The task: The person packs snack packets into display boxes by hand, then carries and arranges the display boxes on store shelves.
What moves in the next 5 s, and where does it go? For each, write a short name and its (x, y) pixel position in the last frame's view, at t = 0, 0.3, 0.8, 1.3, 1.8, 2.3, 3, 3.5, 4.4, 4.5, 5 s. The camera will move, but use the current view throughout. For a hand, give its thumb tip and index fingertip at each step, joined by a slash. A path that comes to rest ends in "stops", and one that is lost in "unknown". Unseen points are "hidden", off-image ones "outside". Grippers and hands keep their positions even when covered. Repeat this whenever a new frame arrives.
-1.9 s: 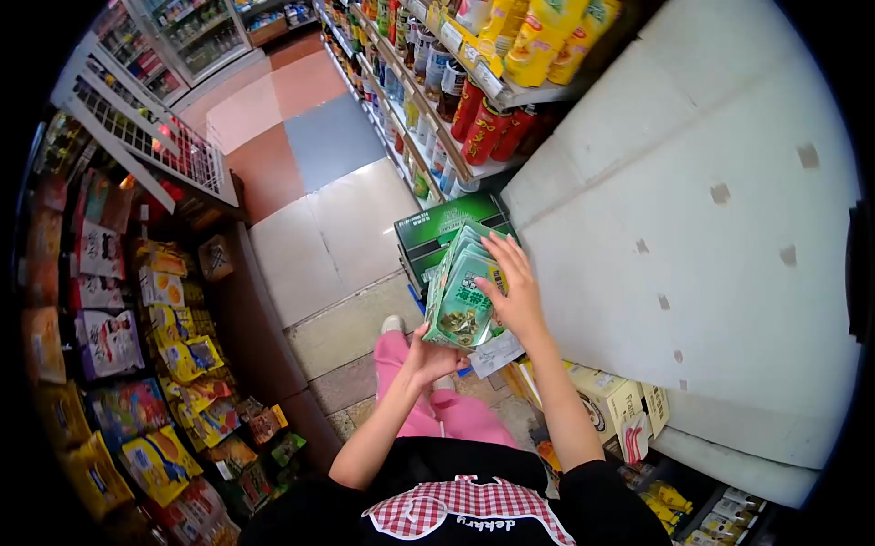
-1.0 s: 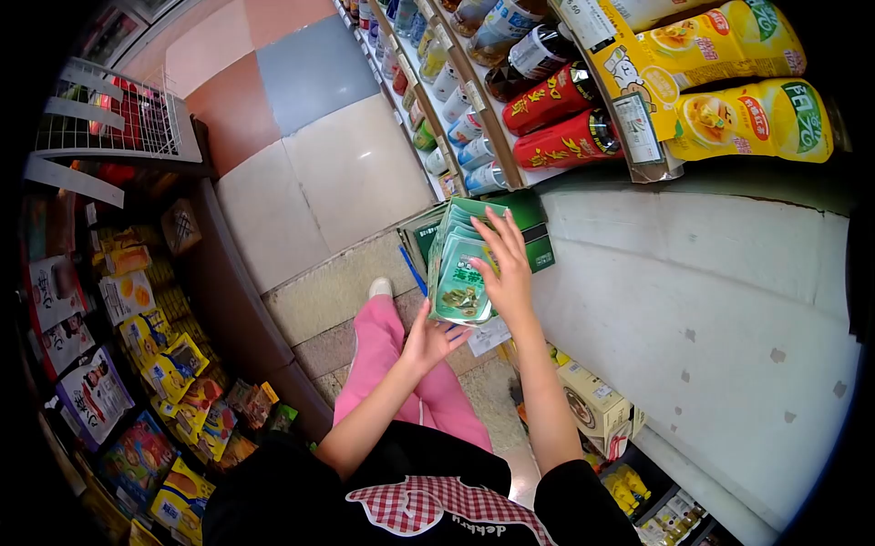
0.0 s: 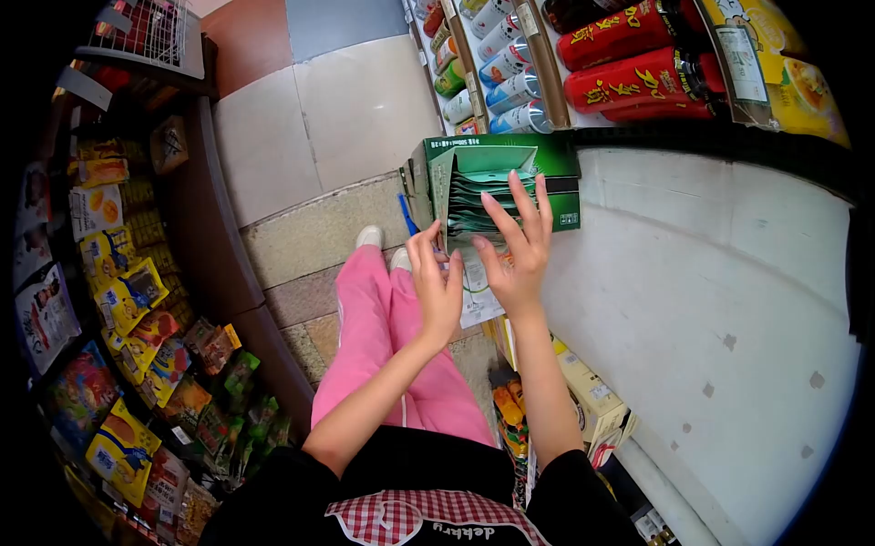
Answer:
green cardboard display box: (472, 198) (480, 190) (480, 190) (482, 181) (480, 181) (470, 182) (474, 182) (473, 179) (467, 178) (466, 178) (461, 196)
bunch of green seaweed snack packets: (481, 205) (491, 214) (491, 223) (491, 217) (491, 216) (487, 217) (482, 207) (482, 200) (476, 206) (478, 208) (484, 211)
left hand: (458, 256)/(435, 218) (474, 262)/(445, 216) (486, 259)/(473, 200) (483, 262)/(476, 203) (481, 259)/(475, 204) (483, 259)/(475, 204) (481, 245)/(454, 197) (479, 244)/(445, 207) (477, 249)/(454, 214) (473, 252)/(453, 216) (464, 263)/(459, 226)
right hand: (479, 231)/(479, 199) (507, 238)/(551, 198) (520, 210)/(518, 185) (506, 203)/(503, 159) (501, 158)/(501, 146) (510, 173)/(498, 167) (498, 242)/(499, 189) (510, 205)/(502, 179) (504, 196)/(500, 192) (504, 193)/(500, 192) (504, 170)/(508, 160)

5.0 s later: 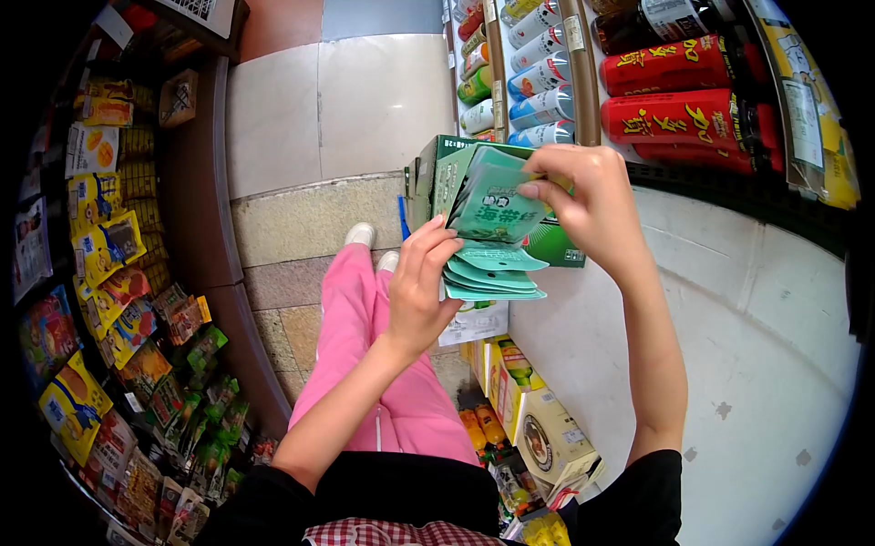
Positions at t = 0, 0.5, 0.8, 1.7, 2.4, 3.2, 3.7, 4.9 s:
green cardboard display box: (468, 207) (469, 203) (469, 204) (479, 205) (470, 203) (481, 204) (492, 215) (476, 225)
bunch of green seaweed snack packets: (494, 229) (488, 230) (488, 231) (494, 195) (483, 195) (494, 193) (500, 193) (489, 198)
left hand: (458, 284)/(461, 242) (459, 283)/(456, 242) (458, 283)/(457, 240) (475, 263)/(448, 195) (453, 266)/(418, 205) (474, 262)/(434, 170) (485, 255)/(437, 161) (433, 224)/(436, 204)
right hand: (527, 186)/(534, 175) (513, 181)/(507, 165) (531, 199)/(501, 165) (507, 267)/(503, 210) (499, 233)/(492, 180) (524, 245)/(599, 175) (530, 248)/(559, 201) (511, 245)/(516, 232)

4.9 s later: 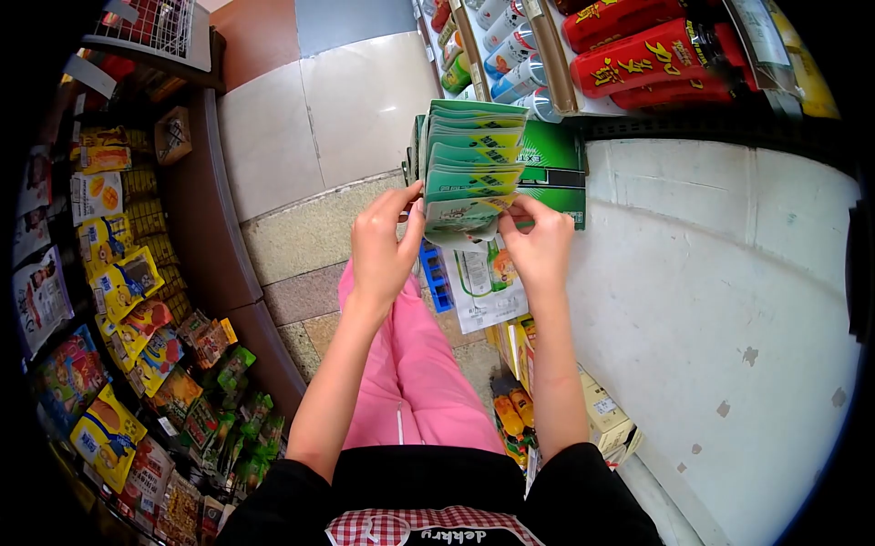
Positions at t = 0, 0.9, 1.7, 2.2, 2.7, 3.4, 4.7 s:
green cardboard display box: (463, 198) (465, 199) (464, 222) (457, 238) (353, 431) outside outside
bunch of green seaweed snack packets: (472, 171) (473, 172) (478, 199) (464, 210) (325, 391) outside outside
left hand: (420, 203)/(421, 184) (423, 232)/(419, 190) (426, 269)/(407, 205) (420, 291)/(406, 229) (347, 464)/(308, 391) outside outside
right hand: (502, 213)/(505, 200) (499, 228)/(498, 217) (497, 262)/(496, 252) (490, 275)/(493, 276) (422, 491)/(420, 471) outside outside

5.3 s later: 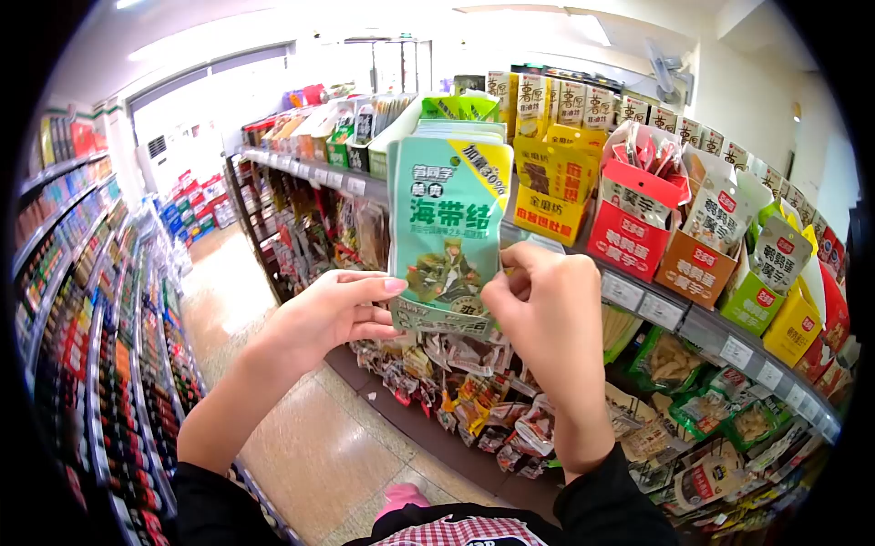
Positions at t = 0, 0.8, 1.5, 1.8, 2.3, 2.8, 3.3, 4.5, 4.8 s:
green cardboard display box: (446, 273) (467, 186) (462, 177) (477, 169) (483, 176) (476, 176) (476, 168) stops
bunch of green seaweed snack packets: (450, 218) (464, 139) (459, 133) (475, 130) (483, 135) (476, 134) (475, 126) (483, 128) (483, 128)
left hand: (389, 281)/(400, 288) (426, 171)/(440, 187) (434, 210)/(436, 152) (454, 197)/(465, 166) (468, 183)/(470, 169) (463, 182)/(463, 174) (480, 187)/(491, 157) (493, 182)/(495, 148) (494, 160)/(500, 126)
right hand: (498, 274)/(508, 281) (485, 176)/(501, 174) (455, 194)/(493, 157) (477, 193)/(489, 158) (488, 201)/(497, 161) (482, 210)/(493, 168) (476, 211)/(495, 173) (557, 202)/(571, 175) (572, 122)/(567, 104)

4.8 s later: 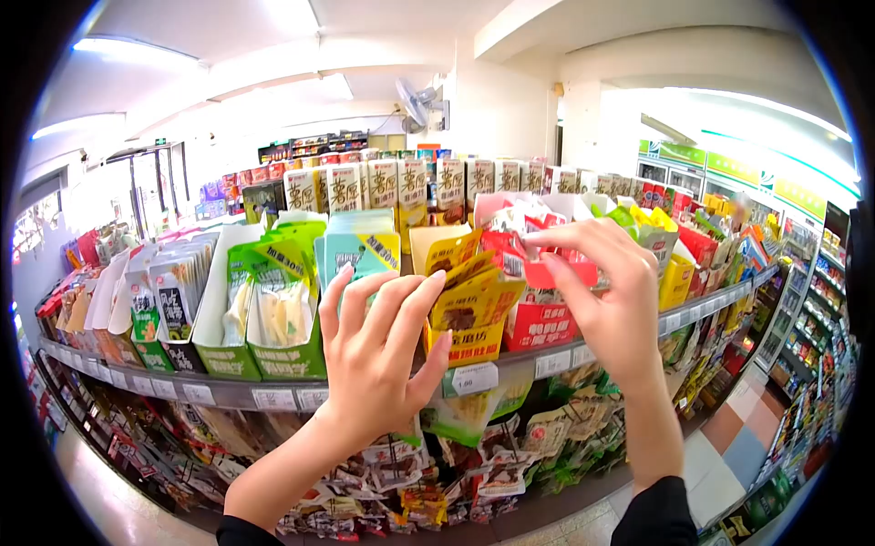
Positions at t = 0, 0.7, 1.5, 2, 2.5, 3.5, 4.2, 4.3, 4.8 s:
yellow cardboard display box: (458, 314) (458, 314) (458, 314) (459, 311) (457, 317) (547, 410) (719, 473) (736, 475) (769, 460)
bunch of yellow snack packets: (470, 284) (473, 290) (467, 270) (472, 284) (467, 284) (608, 468) (755, 495) (767, 497) (787, 465)
left hand: (439, 333)/(437, 288) (445, 351)/(456, 341) (432, 367)/(443, 344) (457, 365)/(452, 326) (447, 397)/(436, 361) (518, 513)/(505, 472) (731, 512)/(748, 480) (745, 511)/(761, 490) (775, 484)/(777, 470)
right hand: (550, 265)/(540, 244) (489, 291)/(459, 261) (524, 347)/(526, 333) (499, 352)/(487, 328) (471, 335)/(480, 326) (622, 513)/(621, 496) (730, 530)/(731, 523) (741, 533)/(742, 527) (763, 505)/(767, 496)

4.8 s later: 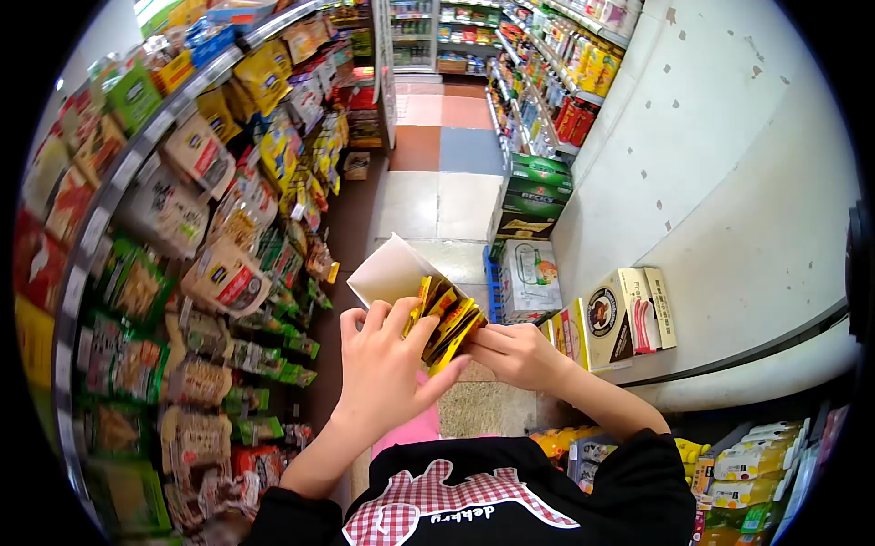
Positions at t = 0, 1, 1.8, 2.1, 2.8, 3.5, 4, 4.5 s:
yellow cardboard display box: (403, 289) (485, 124) (519, 116) (518, 114) (523, 111) (518, 110) (509, 101) (481, 87)
bunch of yellow snack packets: (444, 321) (503, 118) (527, 112) (523, 107) (525, 98) (511, 64) (472, 68) (437, 81)
left hand: (452, 357)/(432, 321) (496, 145)/(492, 133) (515, 127)/(514, 127) (512, 121)/(511, 120) (516, 109)/(514, 109) (499, 76)/(498, 75) (455, 69)/(454, 70) (419, 79)/(417, 81)
right hand: (480, 361)/(470, 348) (516, 174)/(510, 162) (534, 144)/(532, 138) (528, 138)/(526, 130) (531, 130)/(529, 126) (526, 125)/(523, 123) (522, 122)/(518, 118) (501, 100)/(498, 101)

